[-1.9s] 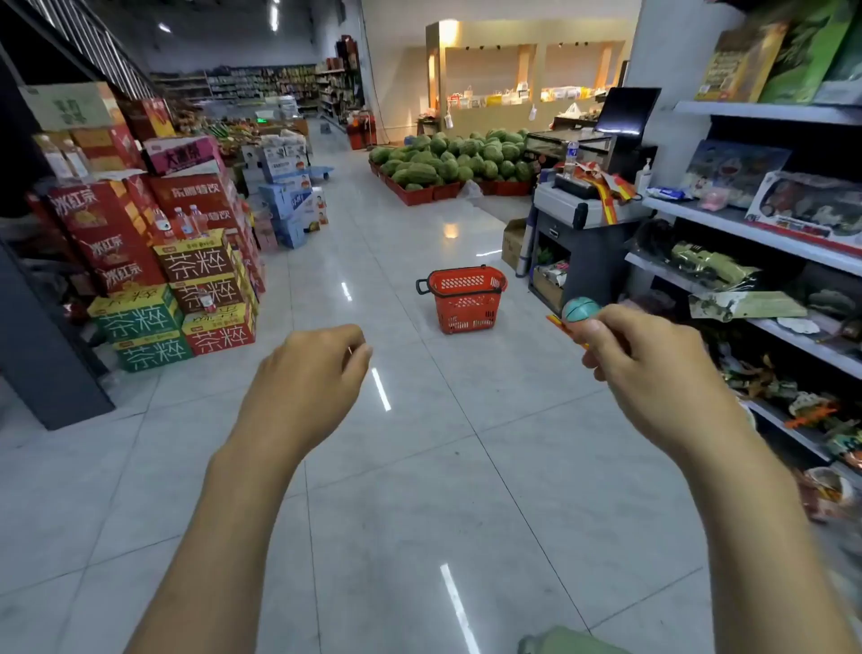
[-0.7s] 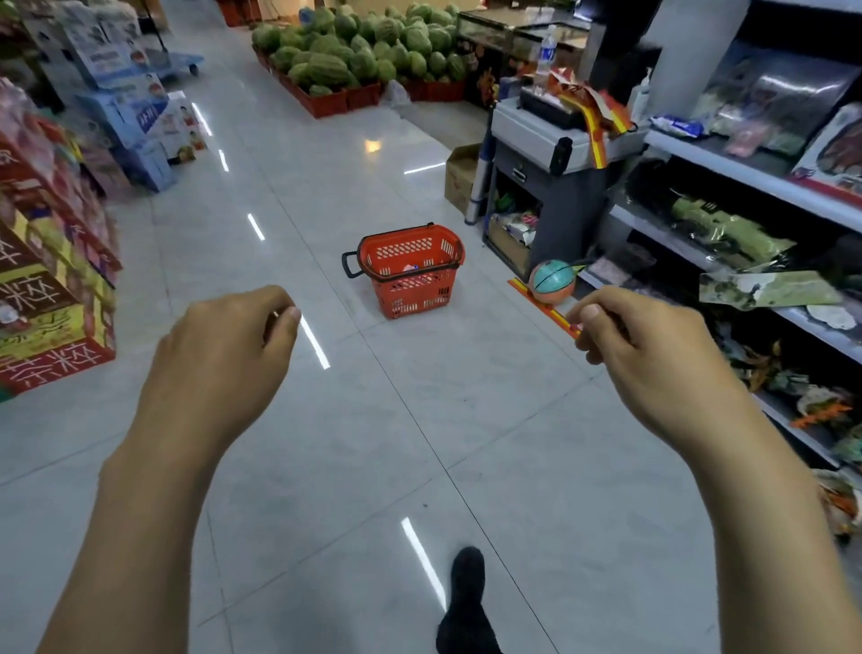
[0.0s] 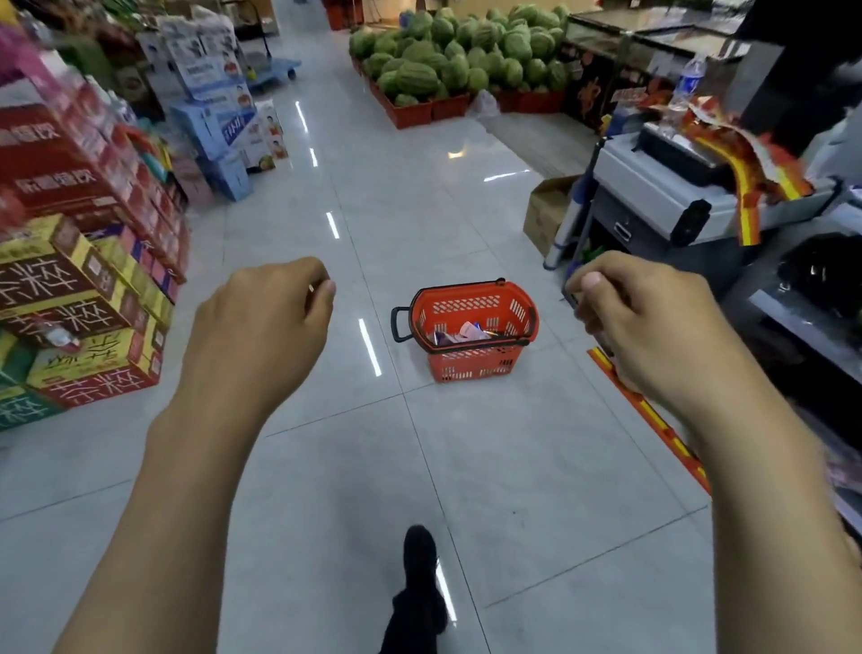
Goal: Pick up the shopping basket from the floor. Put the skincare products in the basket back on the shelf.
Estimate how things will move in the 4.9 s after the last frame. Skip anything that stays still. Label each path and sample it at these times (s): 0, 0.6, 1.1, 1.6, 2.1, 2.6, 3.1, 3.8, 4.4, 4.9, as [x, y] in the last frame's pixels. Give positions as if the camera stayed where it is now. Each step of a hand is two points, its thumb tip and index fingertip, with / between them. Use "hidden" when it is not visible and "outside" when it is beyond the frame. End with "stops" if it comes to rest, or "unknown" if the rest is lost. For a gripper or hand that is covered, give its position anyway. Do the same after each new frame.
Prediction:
red shopping basket: [473, 330] [473, 330] [473, 330] [473, 330] [473, 330] [474, 329] [493, 270] [557, 194] [554, 335] [453, 502]
left hand: [327, 274]/[324, 288] [387, 111]/[386, 124] [417, 86]/[414, 99] [426, 129]/[424, 139] [414, 255]/[415, 267] [417, 299]/[421, 308] [431, 216]/[430, 227] [529, 113]/[526, 121] [655, 207]/[669, 223] [678, 413]/[680, 427]
right hand: [582, 269]/[564, 293] [535, 101]/[523, 120] [525, 80]/[515, 89] [508, 131]/[500, 140] [509, 247]/[516, 253] [528, 307]/[526, 307] [563, 246]/[565, 249] [638, 185]/[642, 189] [498, 358]/[498, 382] [240, 517]/[231, 543]

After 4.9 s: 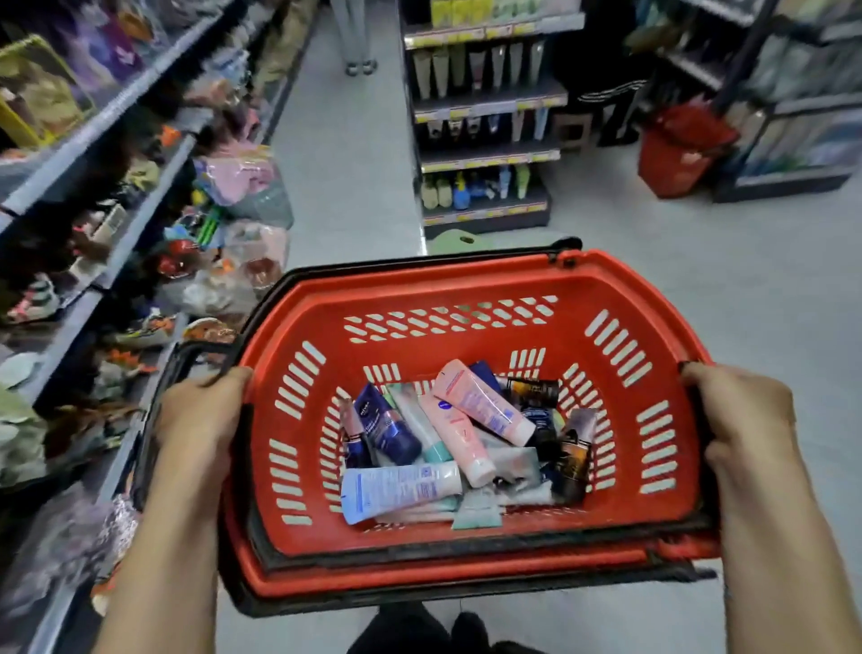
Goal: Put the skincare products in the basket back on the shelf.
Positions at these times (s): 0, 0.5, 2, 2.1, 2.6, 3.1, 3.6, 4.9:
red shopping basket: [469, 425] [526, 321] [606, 157] [607, 154] [632, 160] [600, 213] [559, 274] [573, 266]
silver and black Softto cleanser tube: [354, 440] [354, 440] [354, 440] [354, 440] [354, 440] [354, 440] [354, 440] [531, 218]
dark blue Nivea Men tube: [387, 425] [387, 425] [387, 425] [387, 425] [387, 425] [387, 425] [387, 425] [541, 220]
left hand: [253, 366]/[253, 379] [395, 207]/[391, 223] [550, 44]/[547, 52] [559, 36]/[556, 43] [592, 53]/[592, 56] [597, 109]/[591, 115] [564, 178]/[559, 183] [537, 212]/[535, 215]
right hand: [672, 371]/[673, 372] [693, 252]/[695, 263] [716, 52]/[716, 59] [720, 50]/[719, 56] [732, 67]/[729, 73] [678, 144]/[682, 154] [615, 232]/[620, 245] [539, 221]/[542, 225]

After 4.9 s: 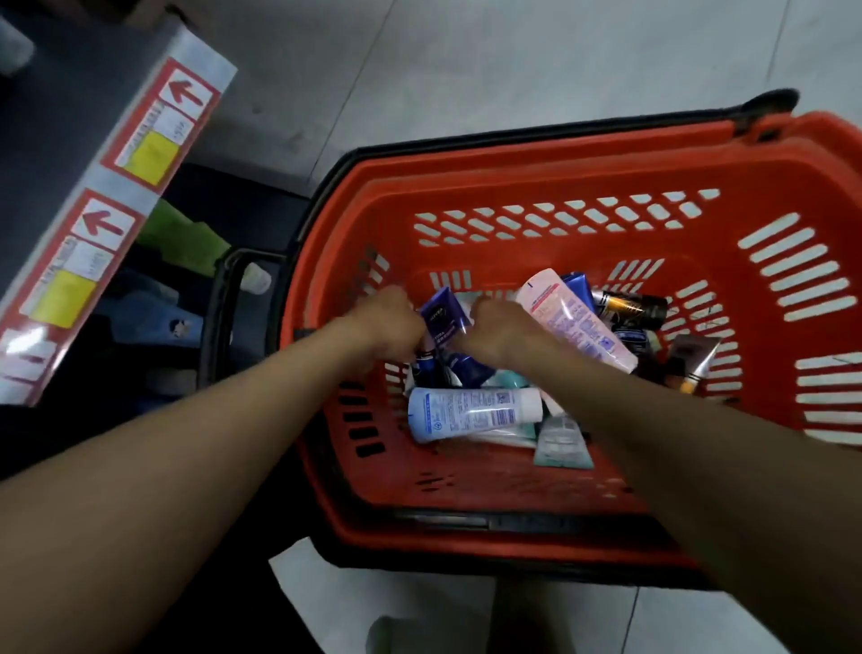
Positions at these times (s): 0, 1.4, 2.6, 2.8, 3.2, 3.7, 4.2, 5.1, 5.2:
silver and black Softto cleanser tube: [426, 367] [423, 284] outside outside outside outside outside outside outside
dark blue Nivea Men tube: [451, 330] [457, 300] outside outside outside outside stops
left hand: [417, 327]/[422, 338] [423, 277]/[421, 253] outside outside outside outside outside outside outside
right hand: [453, 342]/[468, 333] [460, 303]/[443, 295] outside outside outside outside outside outside outside

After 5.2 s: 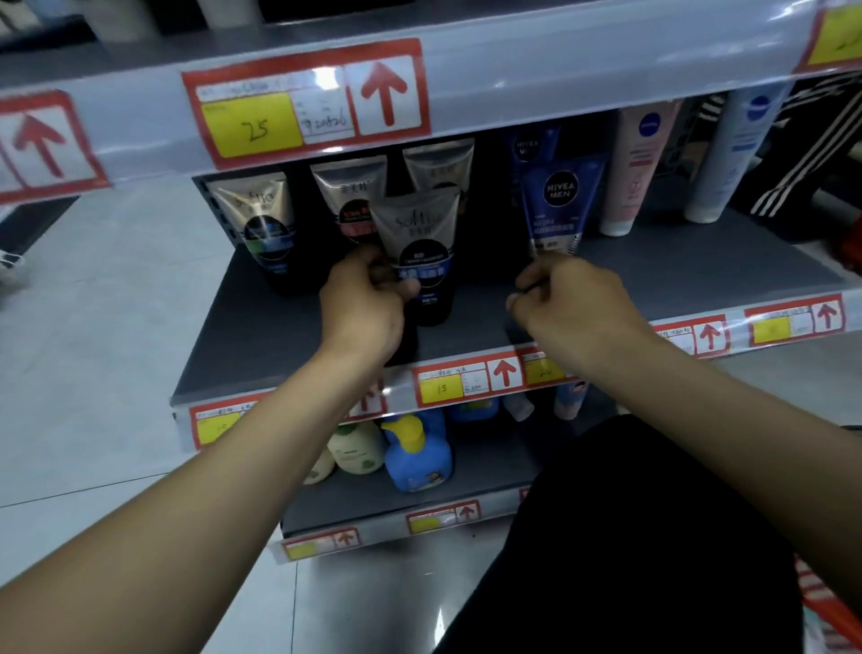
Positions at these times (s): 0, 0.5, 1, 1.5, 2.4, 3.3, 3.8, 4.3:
silver and black Softto cleanser tube: [420, 253] [256, 277] hidden hidden hidden [354, 287] hidden hidden
pink Nivea tube: outside outside outside outside outside [739, 224] [660, 188] [703, 167]
pink Nivea tube: outside outside outside outside outside [819, 253] [831, 225] [718, 206]
left hand: [411, 283]/[399, 263] [262, 315]/[232, 284] outside outside outside [734, 281]/[729, 247] [662, 237]/[648, 217] [701, 276]/[735, 231]
right hand: [511, 290]/[514, 277] [488, 293]/[495, 280] outside outside outside [807, 310]/[814, 263] [805, 279]/[833, 237] [718, 266]/[733, 218]

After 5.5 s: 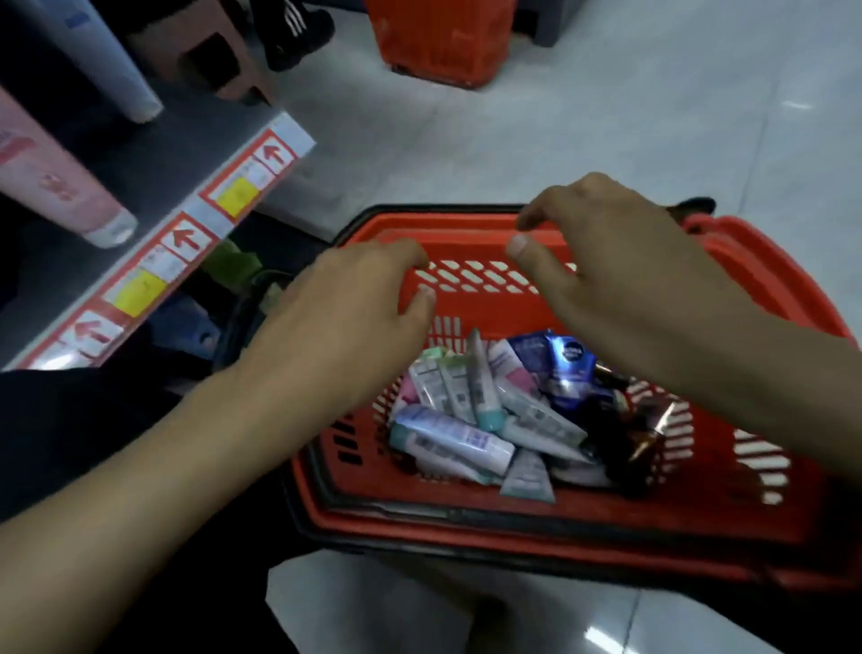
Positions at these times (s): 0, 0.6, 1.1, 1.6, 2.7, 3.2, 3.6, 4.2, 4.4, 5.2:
white tube with green cap: [430, 382] [428, 365] [438, 374] [505, 317] hidden hidden outside outside stops
pale green tube with white cap: [459, 387] [459, 387] [463, 378] [541, 298] hidden outside outside outside stops
left hand: [429, 287]/[425, 258] [438, 386]/[427, 392] [459, 403]/[463, 395] [499, 339]/[502, 280] unknown
right hand: [507, 230]/[517, 218] [487, 401]/[480, 400] [474, 402]/[483, 389] [528, 305]/[513, 281] unknown

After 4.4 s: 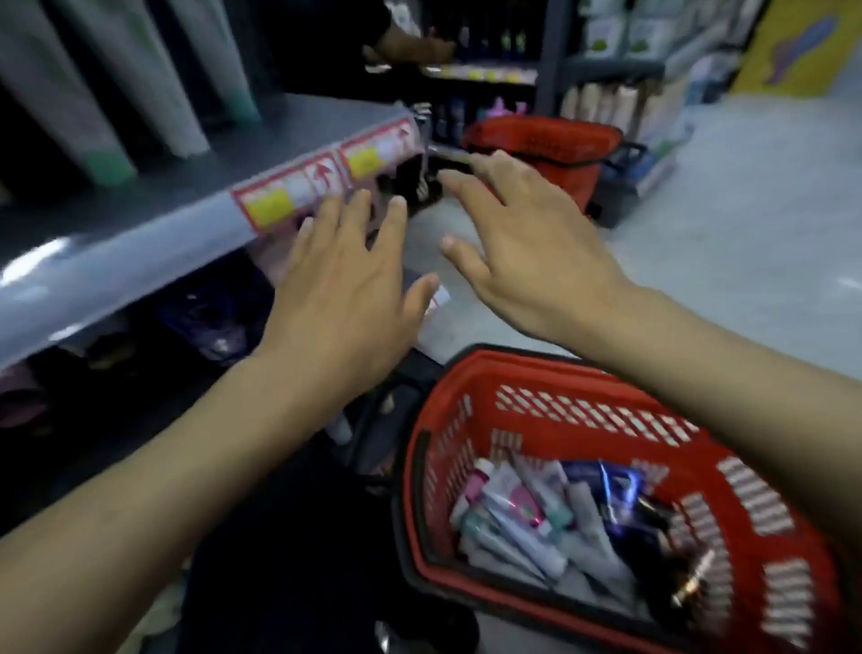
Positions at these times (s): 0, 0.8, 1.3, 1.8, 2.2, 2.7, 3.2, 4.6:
white and teal tube: [517, 546] [517, 546] [516, 548] [551, 525] [551, 402] [389, 275] [380, 264] [232, 16]
light blue Nivea tube: [525, 539] [525, 539] [534, 516] [619, 503] [605, 413] [431, 253] [360, 221] [359, 207]
left hand: [433, 270]/[386, 190] [486, 538]/[481, 525] [491, 536]/[501, 520] [532, 550]/[542, 547] [549, 440]/[562, 419] [404, 311]/[401, 278] [395, 297]/[394, 270] [260, 59]/[241, 37]
right hand: [446, 234]/[450, 165] [564, 541]/[562, 530] [531, 545]/[543, 539] [620, 531]/[606, 515] [601, 446]/[595, 415] [441, 293]/[430, 263] [379, 264]/[370, 242] [256, 76]/[252, 60]

